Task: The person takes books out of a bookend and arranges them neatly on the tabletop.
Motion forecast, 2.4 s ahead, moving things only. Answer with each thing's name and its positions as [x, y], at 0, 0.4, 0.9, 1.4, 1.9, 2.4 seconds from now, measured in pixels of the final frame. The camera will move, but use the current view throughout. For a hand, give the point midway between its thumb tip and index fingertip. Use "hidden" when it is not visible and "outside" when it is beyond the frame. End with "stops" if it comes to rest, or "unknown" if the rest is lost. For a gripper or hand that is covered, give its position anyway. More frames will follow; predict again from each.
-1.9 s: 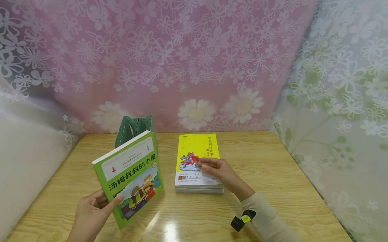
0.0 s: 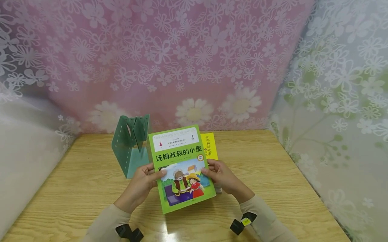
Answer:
green illustrated paperback book: [182, 168] [187, 160] [195, 150] [197, 154] [196, 156] [196, 157]
left hand: [172, 164] [169, 161] [162, 165] [158, 167] stops
right hand: [203, 166] [207, 160] [214, 154] [214, 156] [213, 158] [213, 162]

